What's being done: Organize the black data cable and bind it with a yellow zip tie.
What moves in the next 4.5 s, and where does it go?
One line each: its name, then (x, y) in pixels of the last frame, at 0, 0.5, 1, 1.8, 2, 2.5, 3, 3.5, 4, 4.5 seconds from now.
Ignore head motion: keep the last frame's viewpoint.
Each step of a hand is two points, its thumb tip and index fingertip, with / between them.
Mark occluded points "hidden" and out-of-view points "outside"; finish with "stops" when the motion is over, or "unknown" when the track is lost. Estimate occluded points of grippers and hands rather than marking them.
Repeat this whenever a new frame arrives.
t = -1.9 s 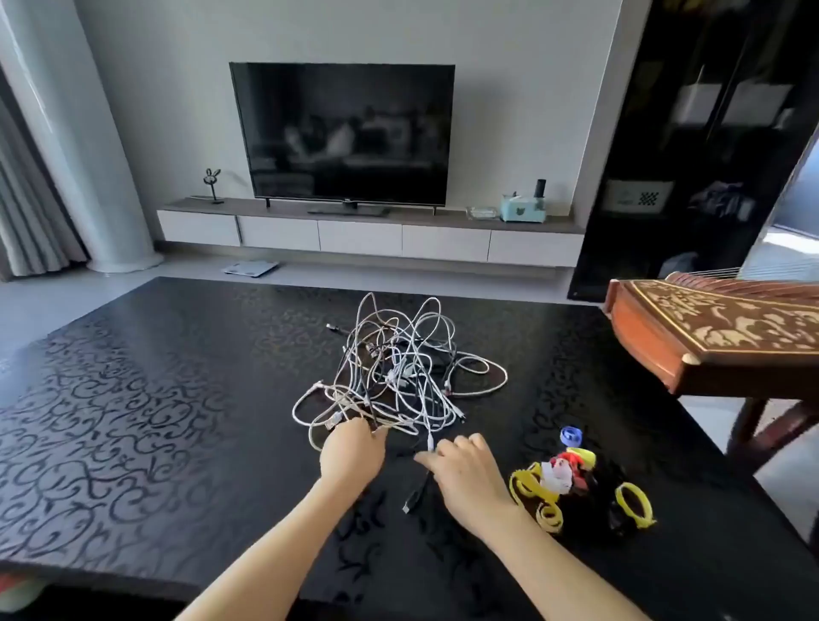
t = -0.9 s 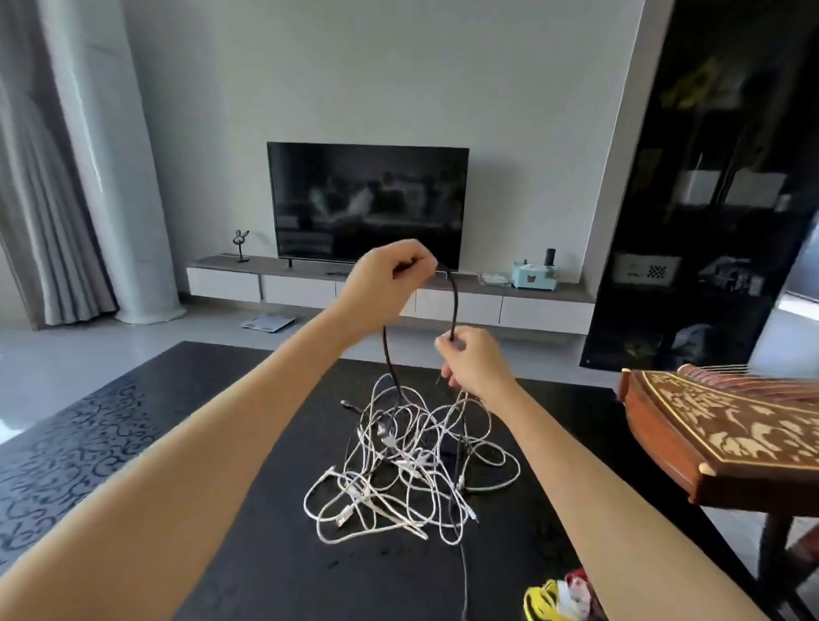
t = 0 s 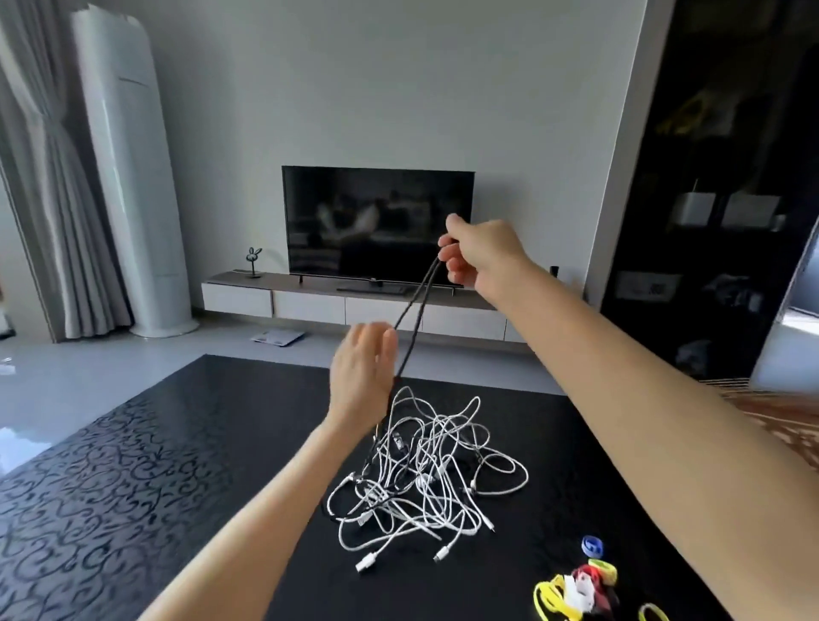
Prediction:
black data cable: (415, 314) (332, 429) (379, 495) (415, 512) (372, 469) (396, 473) (399, 475) (411, 451) (419, 440) (305, 359)
left hand: (389, 328)/(388, 339) (330, 413)/(332, 442) (423, 430)/(414, 456) (418, 434)/(429, 460) (360, 397)/(362, 423) (437, 401)/(425, 466) (445, 482)/(442, 502) (425, 421)/(443, 452) (431, 391)/(440, 420) (326, 326)/(306, 359)
right hand: (448, 219)/(442, 247) (518, 408)/(509, 418) (413, 475)/(407, 473) (424, 500)/(432, 560) (451, 551)/(450, 582) (421, 454)/(427, 449) (468, 418)/(461, 420) (441, 389)/(442, 438) (452, 410)/(409, 438) (467, 529)/(460, 550)

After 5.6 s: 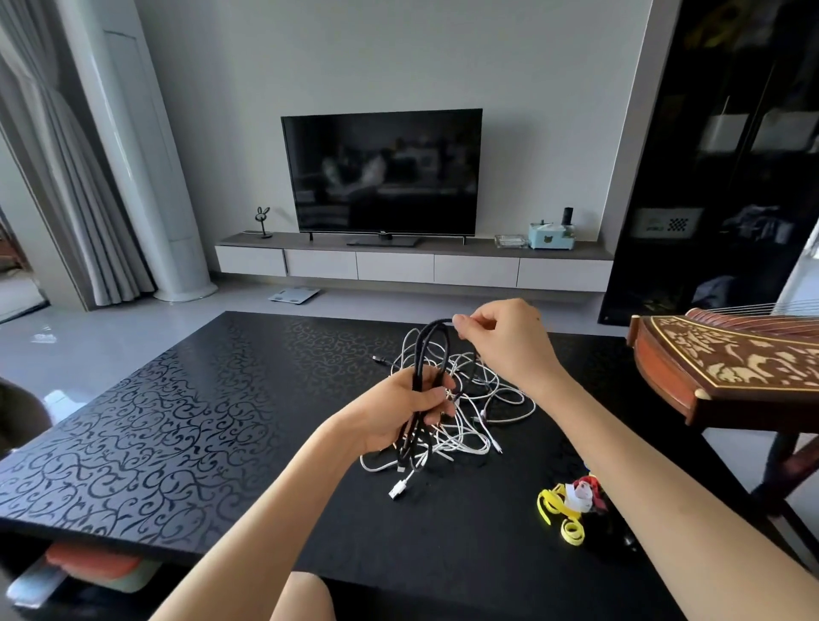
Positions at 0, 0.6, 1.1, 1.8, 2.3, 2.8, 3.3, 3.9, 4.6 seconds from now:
black data cable: (420, 382) (430, 367) (340, 249) (400, 350) (425, 351) (427, 341) (406, 347) (318, 272) (412, 326)
left hand: (444, 396)/(453, 392) (458, 358)/(461, 378) (345, 209)/(353, 231) (417, 293)/(436, 348) (455, 343)/(451, 361) (454, 336)/(447, 363) (429, 317)/(433, 333) (343, 250)/(332, 272) (451, 314)/(444, 329)
right hand: (456, 312)/(465, 338) (448, 310)/(451, 313) (432, 425)/(439, 469) (418, 273)/(437, 293) (430, 275)/(444, 308) (435, 286)/(447, 305) (435, 329)/(415, 347) (445, 359)/(433, 364) (424, 234)/(434, 252)

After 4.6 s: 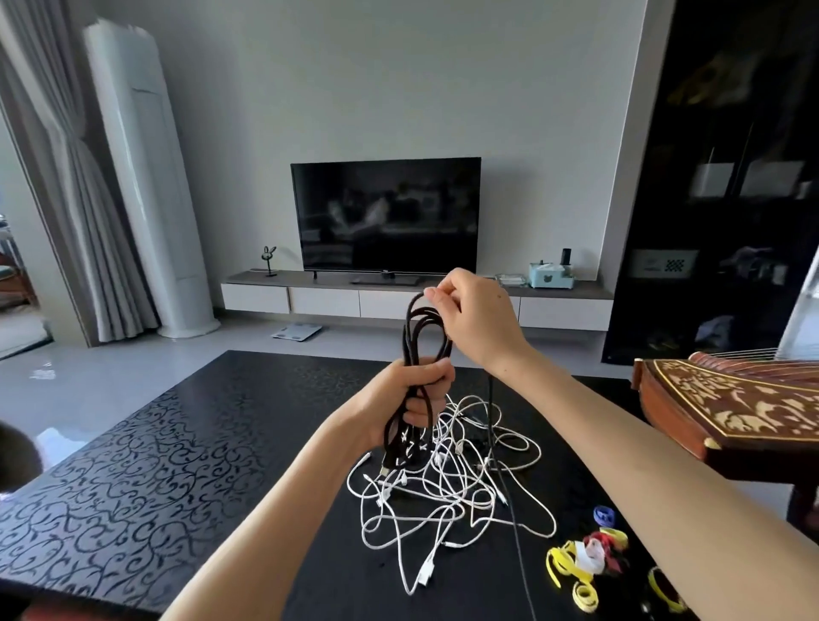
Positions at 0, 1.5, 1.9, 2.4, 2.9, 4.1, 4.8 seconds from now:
black data cable: (415, 378) (370, 363) (426, 468) (428, 490) (452, 550) (512, 564) (571, 538)
yellow cable tie: (562, 561) (562, 561) (562, 561) (562, 561) hidden (580, 530) (653, 496)
left hand: (454, 366)/(447, 381) (405, 343)/(380, 373) (458, 374)/(470, 452) (487, 470)/(460, 485) (516, 556)/(495, 566) (545, 542)/(537, 547) (602, 518)/(588, 520)
right hand: (427, 287)/(437, 303) (481, 517)/(469, 517) (453, 405)/(457, 408) (473, 448)/(455, 400) (518, 542)/(523, 519) (578, 532)/(576, 537) (651, 485)/(635, 486)

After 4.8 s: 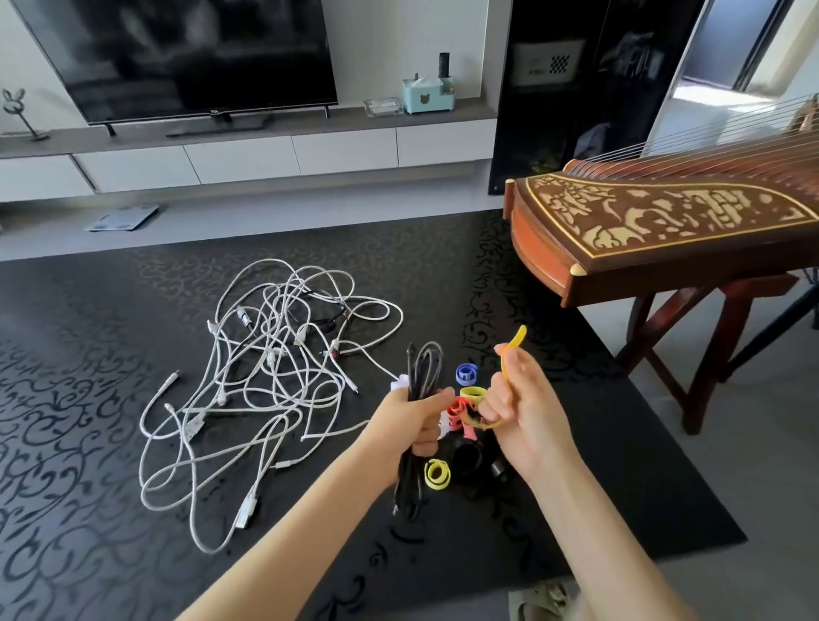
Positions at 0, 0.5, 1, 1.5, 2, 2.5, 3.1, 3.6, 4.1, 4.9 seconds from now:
black data cable: (416, 429) (366, 468) (336, 501) (339, 509) (356, 576) outside outside outside outside (341, 581)
yellow cable tie: (507, 361) (391, 463) (341, 535) (311, 581) outside outside outside outside outside (340, 612)
left hand: (454, 393)/(435, 404) (366, 424)/(364, 468) (327, 475)/(337, 521) (322, 471)/(309, 557) (335, 543)/(297, 610) outside outside outside (369, 617)/outside (338, 529)/(374, 547)
right hand: (507, 347)/(488, 352) (402, 435)/(387, 410) (348, 496)/(342, 511) (329, 528)/(326, 563) (373, 568)/(359, 594) (387, 561)/(386, 552) (392, 569)/(386, 569) (401, 585)/(363, 601) (382, 569)/(343, 574) (364, 537)/(342, 578)

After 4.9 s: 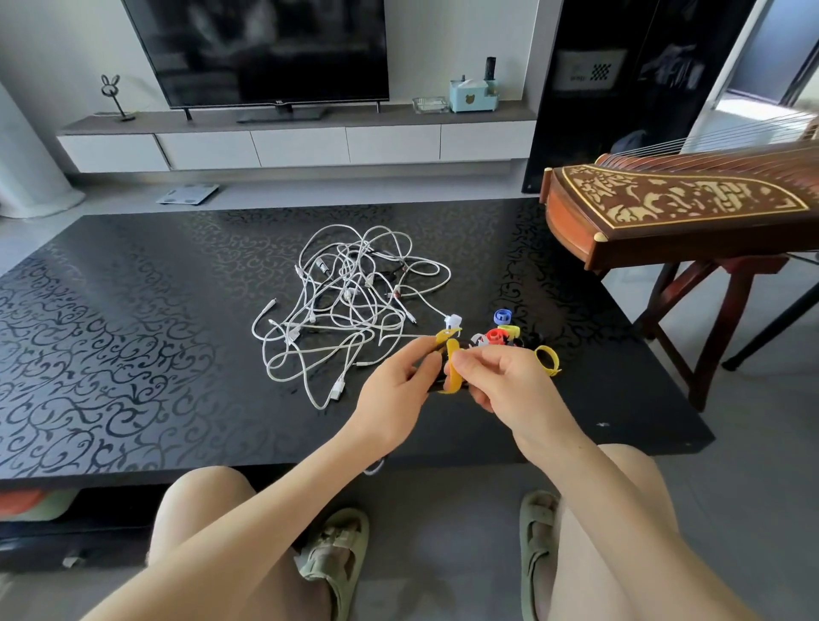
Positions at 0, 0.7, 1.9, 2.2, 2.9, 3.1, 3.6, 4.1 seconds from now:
black data cable: (435, 380) (435, 378) (423, 386) (416, 397) (421, 393) (422, 396) (414, 403) (428, 393)
yellow cable tie: (450, 362) (453, 366) (443, 381) (439, 390) (448, 380) (445, 377) (440, 391) (452, 368)
left hand: (434, 353)/(457, 361) (429, 358)/(459, 343) (425, 366)/(442, 356) (423, 377)/(443, 365) (432, 373)/(451, 358) (430, 377)/(449, 362) (425, 382)/(447, 367) (440, 390)/(433, 395)
right hand: (453, 351)/(439, 372) (451, 354)/(440, 376) (437, 376)/(436, 384) (435, 387)/(430, 390) (443, 373)/(438, 377) (442, 376)/(436, 372) (441, 373)/(436, 376) (456, 301)/(459, 320)

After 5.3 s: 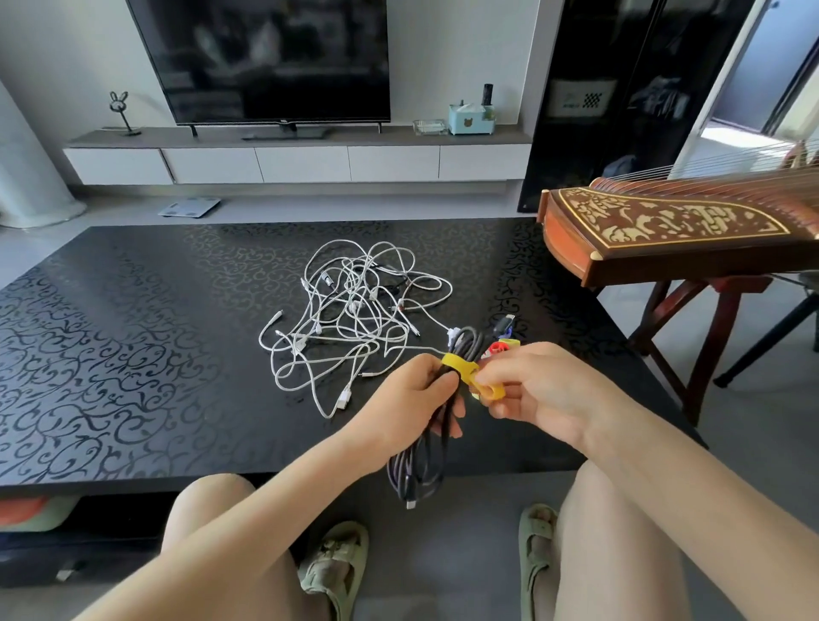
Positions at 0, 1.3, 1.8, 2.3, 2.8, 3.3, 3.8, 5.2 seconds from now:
black data cable: (435, 410) (450, 353) (451, 356) (465, 338) (442, 408) (466, 365) (439, 399) (464, 377)
yellow cable tie: (468, 373) (474, 352) (471, 338) (474, 337) (490, 357) (497, 360) (478, 342) (477, 365)
left hand: (451, 373)/(455, 387) (451, 350)/(439, 361) (454, 353)/(440, 366) (456, 351)/(446, 365) (473, 354)/(473, 367) (471, 354)/(468, 381) (465, 327)/(466, 359) (479, 361)/(473, 397)
right hand: (473, 383)/(472, 387) (487, 358)/(464, 371) (463, 315)/(465, 374) (483, 360)/(490, 380) (510, 377)/(474, 368) (517, 375)/(494, 368) (503, 360)/(488, 369) (529, 289)/(510, 301)

